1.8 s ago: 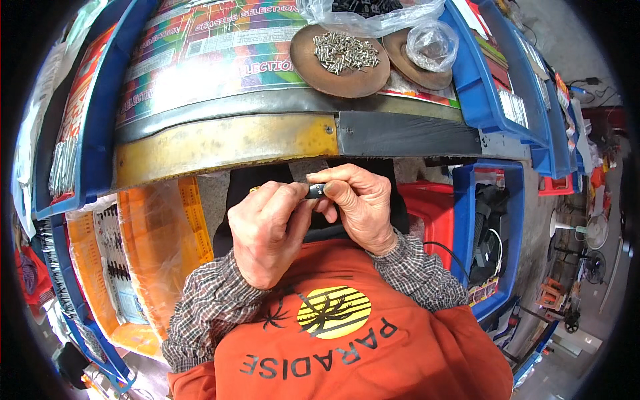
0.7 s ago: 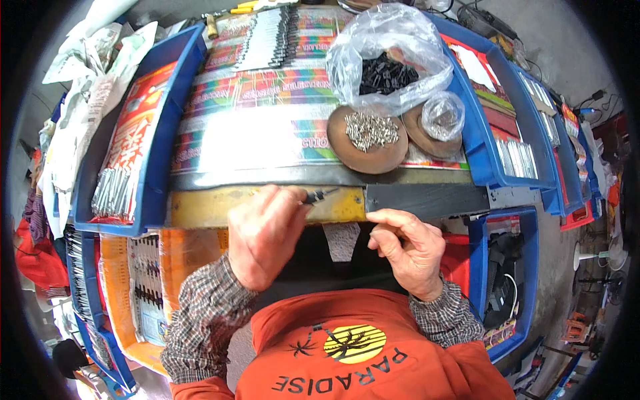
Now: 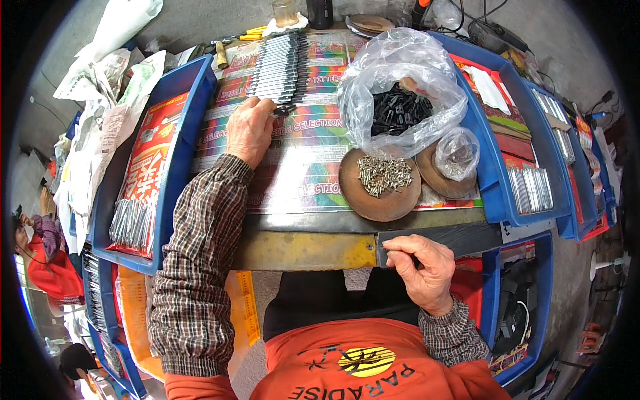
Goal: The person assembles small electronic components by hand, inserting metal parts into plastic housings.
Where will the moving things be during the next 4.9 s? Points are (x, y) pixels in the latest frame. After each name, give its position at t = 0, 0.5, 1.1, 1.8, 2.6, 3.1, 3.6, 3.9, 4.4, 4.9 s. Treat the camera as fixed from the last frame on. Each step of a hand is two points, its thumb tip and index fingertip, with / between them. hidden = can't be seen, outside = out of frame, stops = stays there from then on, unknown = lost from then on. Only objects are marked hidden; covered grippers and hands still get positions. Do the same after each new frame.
thin metal compass leg: hidden hidden hidden hidden hidden hidden (159, 233) (236, 236) (342, 281) (354, 293)
flat metal compass leg: hidden hidden hidden hidden hidden hidden (506, 175) (516, 164) (460, 263) (373, 296)
left hand: (268, 117)/(271, 108) (274, 108)/(278, 101) (272, 174)/(279, 166) (143, 210)/(142, 209) (129, 208)/(127, 206) (125, 196)/(123, 194) (168, 218)/(167, 204) (241, 249)/(239, 233) (344, 281)/(345, 273) (353, 287)/(358, 284)
right hand: (386, 254)/(389, 243) (388, 256)/(389, 245) (402, 243)/(400, 237) (405, 237)/(401, 230) (511, 203)/(512, 197) (510, 170)/(507, 159) (510, 176)/(511, 164) (513, 177)/(514, 173) (450, 264)/(453, 246) (366, 303)/(360, 268)

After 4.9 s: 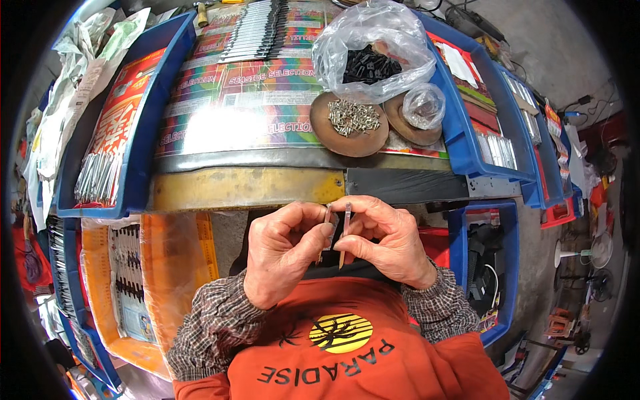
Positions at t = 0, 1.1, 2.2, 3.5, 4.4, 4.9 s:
thin metal compass leg: (324, 232) (331, 236) (338, 252) (314, 198) (317, 204) (337, 225)
flat metal compass leg: (345, 234) (337, 237) (343, 252) (316, 203) (319, 209) (339, 229)
black plastic housing: hidden hidden hidden hidden (378, 132) (353, 216)
left hand: (324, 226)/(328, 223) (330, 230)/(336, 227) (335, 259)/(339, 256) (304, 210)/(305, 199) (305, 218)/(305, 206) (321, 237)/(329, 225)
right hand: (337, 242)/(330, 204) (331, 245)/(325, 207) (343, 253)/(337, 244) (379, 80)/(390, 79) (383, 141)/(378, 124) (363, 216)/(355, 204)

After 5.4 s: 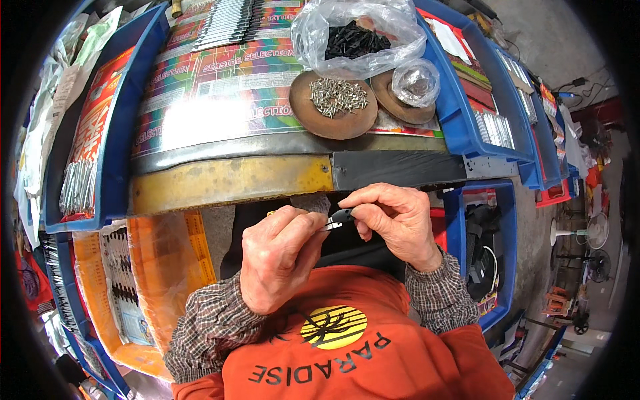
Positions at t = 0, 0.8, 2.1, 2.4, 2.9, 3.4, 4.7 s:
black plastic housing: (342, 216) (334, 242) (336, 259) (336, 258) (335, 251) (334, 228) (310, 216)
left hand: (319, 233)/(321, 224) (320, 251)/(321, 240) (323, 268)/(323, 257) (322, 267)/(324, 256) (321, 260)/(323, 249) (316, 240)/(319, 229) (296, 227)/(296, 216)
right hand: (352, 207)/(343, 203) (336, 236)/(331, 232) (335, 265)/(332, 251) (336, 263)/(332, 249) (335, 257)/(332, 242) (356, 210)/(356, 190) (341, 148)/(352, 125)

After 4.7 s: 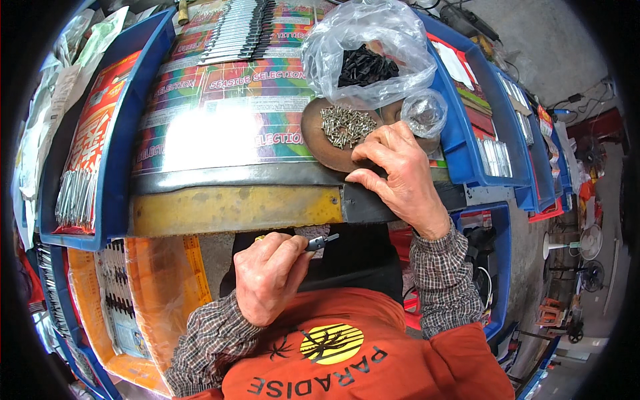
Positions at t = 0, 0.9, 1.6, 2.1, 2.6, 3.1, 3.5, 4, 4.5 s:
black plastic housing: (317, 243) (328, 259) (331, 257) (330, 251) (315, 237) (316, 235) (320, 246) (323, 252) hidden
left hand: (303, 253)/(304, 244) (318, 268)/(318, 257) (314, 266)/(319, 254) (313, 260)/(320, 247) (302, 250)/(302, 236) (300, 249)/(303, 237) (307, 256)/(305, 245) (314, 262)/(314, 252) (309, 259)/(314, 247)
right hand: (349, 177)/(361, 154) (340, 249)/(343, 242) (337, 253)/(340, 246) (334, 258)/(338, 241) (347, 181)/(355, 141) (364, 171)/(362, 159) (346, 220)/(352, 210) (334, 252)/(338, 243) (337, 261)/(328, 244)

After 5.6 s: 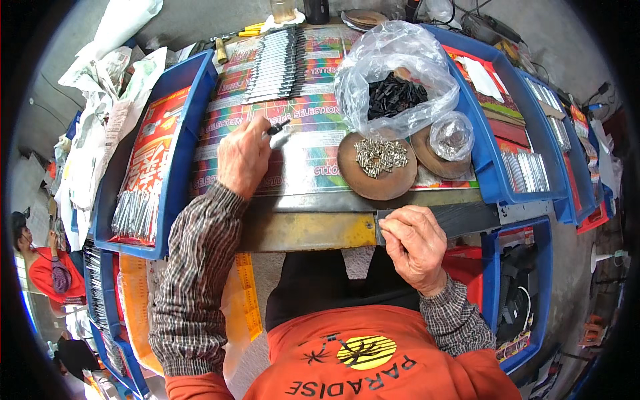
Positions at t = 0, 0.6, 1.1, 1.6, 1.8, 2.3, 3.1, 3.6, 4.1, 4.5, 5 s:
black plastic housing: (276, 128) (285, 102) stops
thin metal compass leg: hidden hidden hidden hidden hidden hidden hidden (147, 216) (216, 208) (265, 225) (340, 261)
flat metal compass leg: hidden hidden hidden hidden hidden hidden hidden hidden (498, 151) (499, 159) (500, 204)
left hand: (265, 139)/(265, 130) (271, 105)/(277, 99) (278, 112)/(282, 101) (172, 175)/(177, 168) (141, 193)/(140, 191) (147, 203)/(144, 201) (123, 186)/(123, 185) (150, 196)/(150, 184) (214, 215)/(214, 206) (265, 235)/(264, 224) (342, 252)/(344, 242)

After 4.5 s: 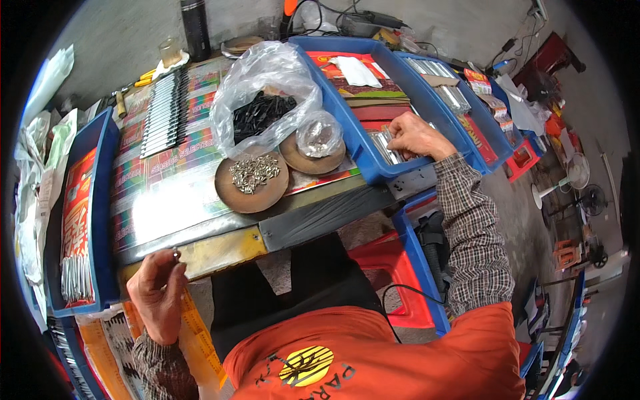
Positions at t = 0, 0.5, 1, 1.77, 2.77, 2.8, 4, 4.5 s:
thin metal compass leg: (176, 258) (242, 274) (264, 283) (272, 285) (270, 288) (270, 289) (250, 256) (244, 257)
flat metal compass leg: (389, 140) (373, 179) (281, 280) (278, 283) (276, 287) (274, 289) (252, 260) (246, 261)
left hand: (178, 267)/(175, 257) (241, 265)/(241, 257) (263, 279)/(265, 271) (267, 278)/(272, 272) (268, 282)/(271, 277) (268, 282)/(271, 278) (246, 271)/(241, 261) (238, 270)/(234, 262)
right hand: (390, 148)/(396, 144) (365, 180)/(361, 176) (278, 285)/(258, 259) (276, 287)/(256, 257) (278, 287)/(258, 260) (279, 286)/(259, 262) (259, 130)/(260, 123) (250, 133)/(253, 124)

